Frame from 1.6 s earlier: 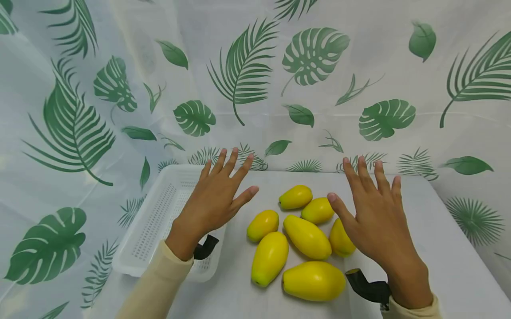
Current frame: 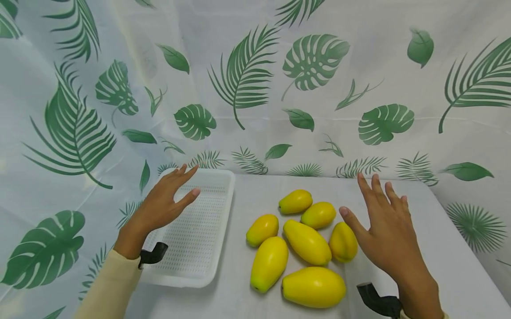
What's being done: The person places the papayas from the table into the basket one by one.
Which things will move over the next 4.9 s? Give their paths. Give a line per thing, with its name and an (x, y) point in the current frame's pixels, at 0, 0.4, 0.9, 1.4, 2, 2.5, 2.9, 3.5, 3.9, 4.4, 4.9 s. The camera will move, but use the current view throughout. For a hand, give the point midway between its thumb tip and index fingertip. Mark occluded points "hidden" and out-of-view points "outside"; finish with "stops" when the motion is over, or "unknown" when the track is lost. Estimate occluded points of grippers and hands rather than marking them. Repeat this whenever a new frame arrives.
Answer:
white plastic basket: (181, 227) (181, 227) (181, 227) (181, 227) (181, 227) (180, 225) (182, 225) (187, 225) (189, 226) (195, 227) (199, 229)

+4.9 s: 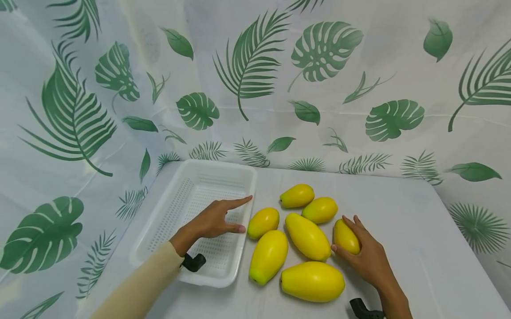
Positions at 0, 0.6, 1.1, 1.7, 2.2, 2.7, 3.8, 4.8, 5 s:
white plastic basket: (200, 222) (206, 223) (214, 225) (218, 226) stops
left hand: (258, 213) (264, 214) (271, 216) (276, 217) (278, 218) (279, 217) (255, 202) (233, 193) (230, 191)

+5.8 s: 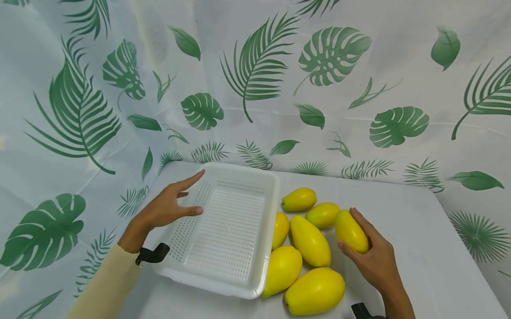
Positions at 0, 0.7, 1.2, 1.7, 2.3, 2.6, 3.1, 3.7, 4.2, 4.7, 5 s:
small yellow papaya: (351, 232) (351, 228) (351, 226) (351, 225) (351, 225) (346, 221) (336, 216) (324, 211) (313, 205) (304, 201) (297, 198)
left hand: (213, 191) (202, 192) (199, 194) (195, 196) (195, 205) stops
right hand: (352, 222) (351, 219) (351, 218) (350, 217) (350, 217) (346, 214) (337, 210) (326, 206) (316, 201) (308, 196) (301, 193)

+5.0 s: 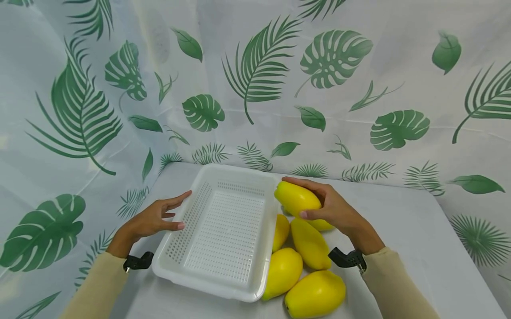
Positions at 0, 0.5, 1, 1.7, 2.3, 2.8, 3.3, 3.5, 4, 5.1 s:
small yellow papaya: (298, 200) (291, 197) (285, 193) (274, 187) (271, 184) (267, 182) (264, 181) stops
right hand: (302, 195) (294, 192) (288, 187) (276, 184) (274, 181) (270, 179) (267, 179) (267, 179) stops

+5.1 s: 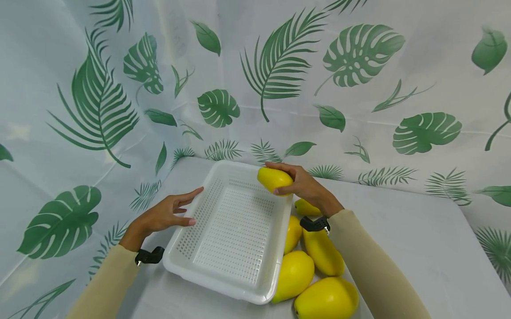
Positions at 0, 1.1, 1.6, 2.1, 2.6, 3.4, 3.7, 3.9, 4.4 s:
small yellow papaya: (275, 181) (228, 207) stops
right hand: (278, 177) (285, 175) (294, 172) (304, 174) (309, 180) (315, 185) (314, 189) (314, 191) (311, 198)

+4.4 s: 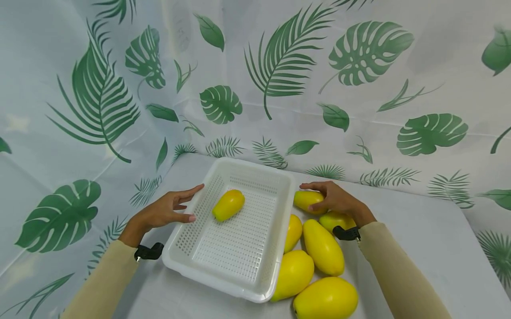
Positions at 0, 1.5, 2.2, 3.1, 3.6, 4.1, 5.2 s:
small yellow papaya: (310, 201) (313, 193) (316, 189) (311, 182) (304, 179) (295, 178) (280, 177)
right hand: (312, 197) (314, 191) (318, 185) (313, 179) (307, 176) (299, 174) (283, 174)

